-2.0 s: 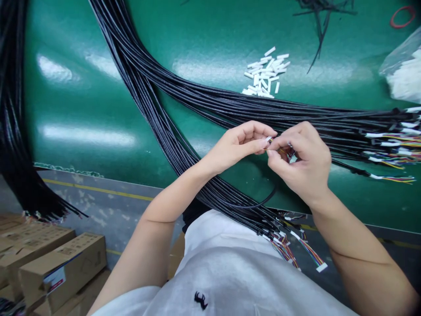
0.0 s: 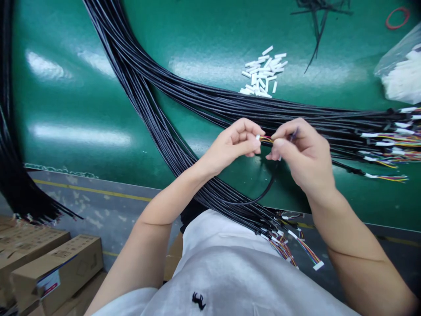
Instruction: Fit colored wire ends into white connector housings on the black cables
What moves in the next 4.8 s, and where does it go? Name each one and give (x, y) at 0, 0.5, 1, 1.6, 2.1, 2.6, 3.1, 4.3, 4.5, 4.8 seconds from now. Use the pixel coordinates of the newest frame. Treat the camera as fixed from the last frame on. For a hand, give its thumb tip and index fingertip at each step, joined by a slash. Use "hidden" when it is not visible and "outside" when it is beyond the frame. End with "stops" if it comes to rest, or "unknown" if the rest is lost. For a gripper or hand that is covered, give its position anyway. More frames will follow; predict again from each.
black cable with colored wires and white connector: (276, 170) (275, 164) (271, 165) (273, 176) (274, 182) (272, 187) (271, 185) (268, 173) (269, 169) (275, 162)
left hand: (267, 142)/(261, 137) (257, 137)/(254, 132) (252, 136)/(247, 133) (268, 140)/(260, 136) (271, 147)/(264, 142) (267, 144)/(268, 137) (269, 149)/(264, 141) (277, 136)/(270, 133) (274, 135)/(256, 139) (273, 146)/(254, 147)
right hand: (273, 140)/(274, 144) (284, 128)/(281, 127) (278, 135)/(283, 137) (268, 147)/(270, 150) (269, 148)/(269, 149) (274, 146)/(271, 150) (269, 146)/(269, 152) (267, 143)/(270, 142) (272, 137)/(278, 136) (281, 126)/(288, 128)

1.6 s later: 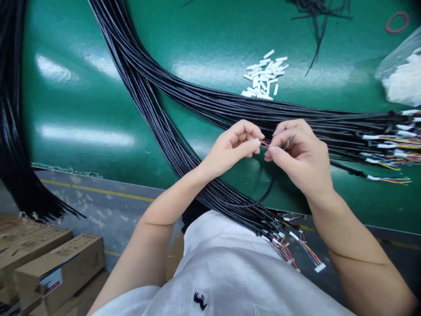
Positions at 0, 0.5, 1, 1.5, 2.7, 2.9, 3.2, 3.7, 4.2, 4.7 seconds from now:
black cable with colored wires and white connector: (274, 177) (275, 183) (273, 187) (272, 186) (268, 174) (269, 170) (276, 163) (272, 167) (267, 171) (270, 176)
left hand: (268, 142)/(261, 138) (271, 148)/(264, 143) (268, 146)/(268, 139) (269, 151)/(265, 143) (277, 138)/(270, 134) (275, 137)/(257, 140) (273, 148)/(255, 148) (270, 141)/(260, 141) (262, 135)/(259, 137) (260, 138)/(263, 140)
right hand: (269, 148)/(271, 151) (270, 149)/(270, 150) (275, 147)/(271, 152) (270, 147)/(270, 154) (268, 145)/(271, 144) (273, 139)/(278, 138) (282, 128)/(289, 129) (271, 141)/(277, 138) (256, 156)/(263, 148) (261, 150)/(262, 162)

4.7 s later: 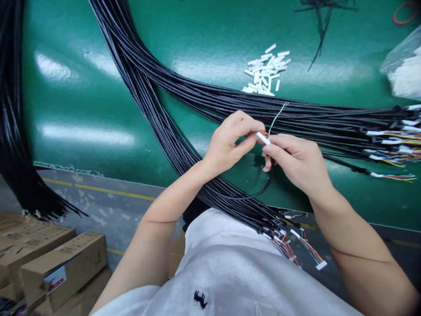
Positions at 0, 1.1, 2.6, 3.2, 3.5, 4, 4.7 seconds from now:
black cable with colored wires and white connector: (272, 173) (272, 175) (272, 178) (278, 176) (280, 182) (276, 184) (273, 183)
left hand: (262, 134)/(264, 137) (262, 136)/(261, 135) (264, 138)/(264, 136) (266, 141)/(254, 136) (267, 155)/(256, 141) (269, 135)/(269, 126) (274, 147)/(267, 134)
right hand: (263, 147)/(263, 159) (260, 150)/(272, 140) (263, 147)/(276, 135) (274, 140)/(270, 141) (267, 143)/(261, 143) (269, 143)/(266, 146) (278, 140)/(271, 145)

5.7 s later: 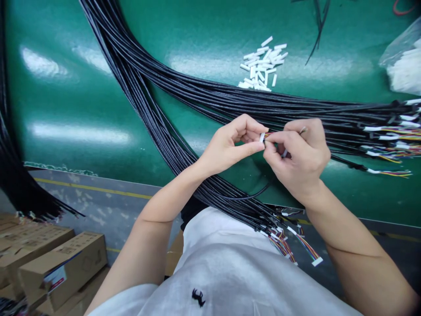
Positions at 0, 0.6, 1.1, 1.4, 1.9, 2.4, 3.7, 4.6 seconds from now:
black cable with colored wires and white connector: (271, 181) (277, 158) (277, 158) (277, 160) (277, 159) (276, 158) (271, 173) (271, 180)
left hand: (272, 149)/(265, 135) (261, 132)/(254, 123) (258, 132)/(252, 122) (258, 134)/(254, 124) (258, 136)/(254, 125) (255, 136)/(253, 125) (261, 135)/(256, 125) (267, 144)/(262, 131)
right hand: (271, 138)/(264, 143) (284, 130)/(293, 120) (288, 122)/(286, 130) (288, 124)/(289, 130) (316, 115)/(307, 97) (311, 117)/(300, 100) (266, 141)/(268, 141) (270, 142)/(269, 146)

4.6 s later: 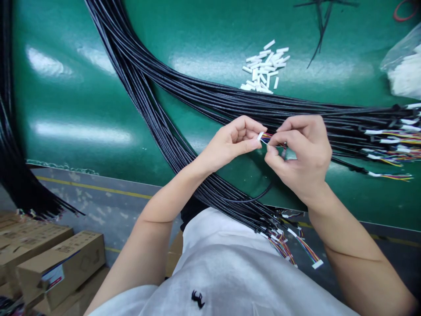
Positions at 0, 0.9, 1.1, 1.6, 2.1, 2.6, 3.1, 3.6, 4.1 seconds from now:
black cable with colored wires and white connector: (272, 182) (274, 183) (275, 171) (277, 162) (271, 179) (272, 184) stops
left hand: (268, 145)/(263, 132) (270, 153)/(263, 137) (267, 138)/(258, 128) (263, 134)/(256, 124) (268, 142)/(263, 130) (267, 140)/(264, 131) (267, 139)/(265, 134) (269, 140)/(265, 135) (270, 137)/(265, 136)
right hand: (272, 144)/(270, 148) (270, 143)/(267, 149) (273, 140)/(271, 136) (274, 137)/(279, 133) (271, 143)/(270, 146) (276, 141)/(272, 148) (278, 142)/(272, 149) (275, 142)/(269, 146) (270, 142)/(268, 147)

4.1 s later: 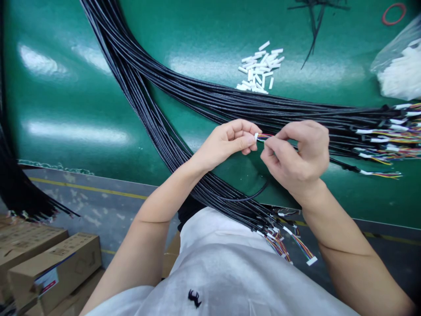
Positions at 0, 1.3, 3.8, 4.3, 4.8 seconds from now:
black cable with colored wires and white connector: (266, 183) (268, 185) (337, 245) (289, 182) (209, 235)
right hand: (265, 141)/(263, 146) (269, 141)/(266, 148) outside outside outside

